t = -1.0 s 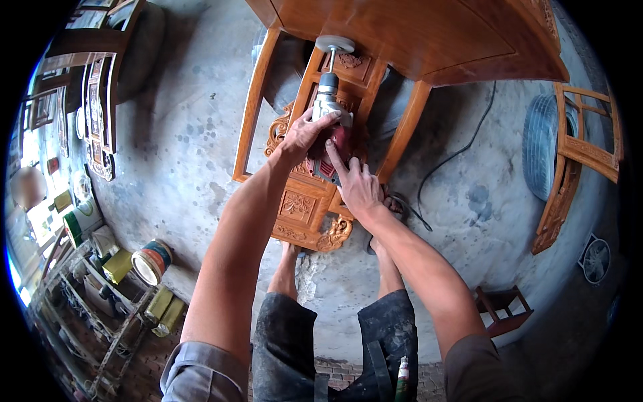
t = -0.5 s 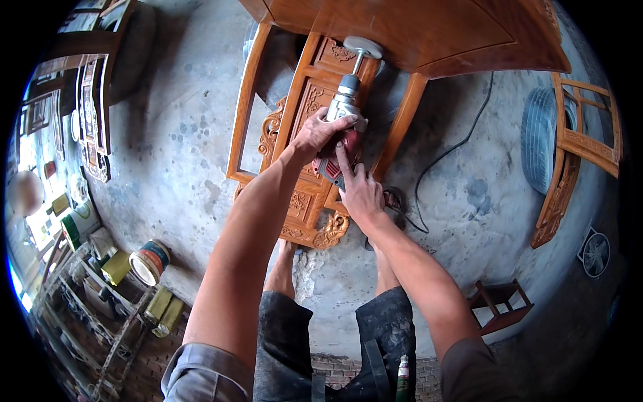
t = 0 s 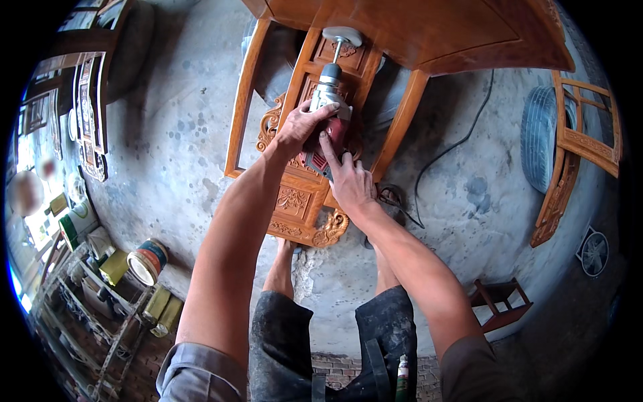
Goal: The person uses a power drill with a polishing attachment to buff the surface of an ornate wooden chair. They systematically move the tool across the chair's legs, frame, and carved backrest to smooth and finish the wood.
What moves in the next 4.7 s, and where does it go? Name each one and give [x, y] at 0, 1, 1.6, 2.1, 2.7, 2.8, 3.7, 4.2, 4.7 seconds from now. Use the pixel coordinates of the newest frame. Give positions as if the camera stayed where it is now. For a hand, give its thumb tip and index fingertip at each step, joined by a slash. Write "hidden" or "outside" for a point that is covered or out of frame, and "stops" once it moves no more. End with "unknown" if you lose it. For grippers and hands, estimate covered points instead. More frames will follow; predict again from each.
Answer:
red and silver power drill with polishing wheel: [327, 102] [321, 105] [327, 122] [325, 127] [328, 145] [331, 149] [306, 138] [309, 147] [307, 156]
left hand: [332, 108]/[329, 106] [330, 111]/[329, 111] [334, 127]/[332, 126] [334, 133]/[330, 132] [338, 152]/[333, 148] [340, 158]/[333, 153] [314, 147]/[313, 145] [325, 162]/[316, 155] [323, 171]/[313, 165]
right hand: [340, 169]/[322, 136] [341, 180]/[323, 141] [343, 202]/[328, 157] [342, 206]/[327, 164] [344, 221]/[329, 180] [345, 225]/[330, 185] [327, 209]/[308, 175] [332, 218]/[315, 183] [331, 224]/[311, 192]

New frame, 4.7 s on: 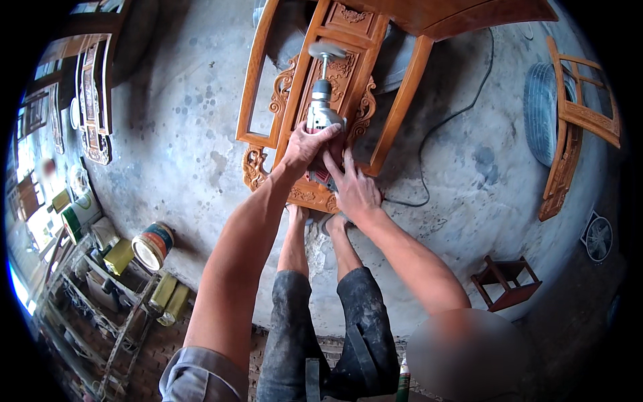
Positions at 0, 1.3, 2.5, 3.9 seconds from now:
red and silver power drill with polishing wheel: [320, 117] [325, 141] [326, 151] [328, 165]
left hand: [338, 129]/[327, 127] [339, 153]/[323, 151] [343, 161]/[333, 158] [340, 179]/[324, 172]
right hand: [346, 186]/[326, 151] [339, 214]/[326, 174] [354, 217]/[335, 183] [333, 235]/[327, 201]

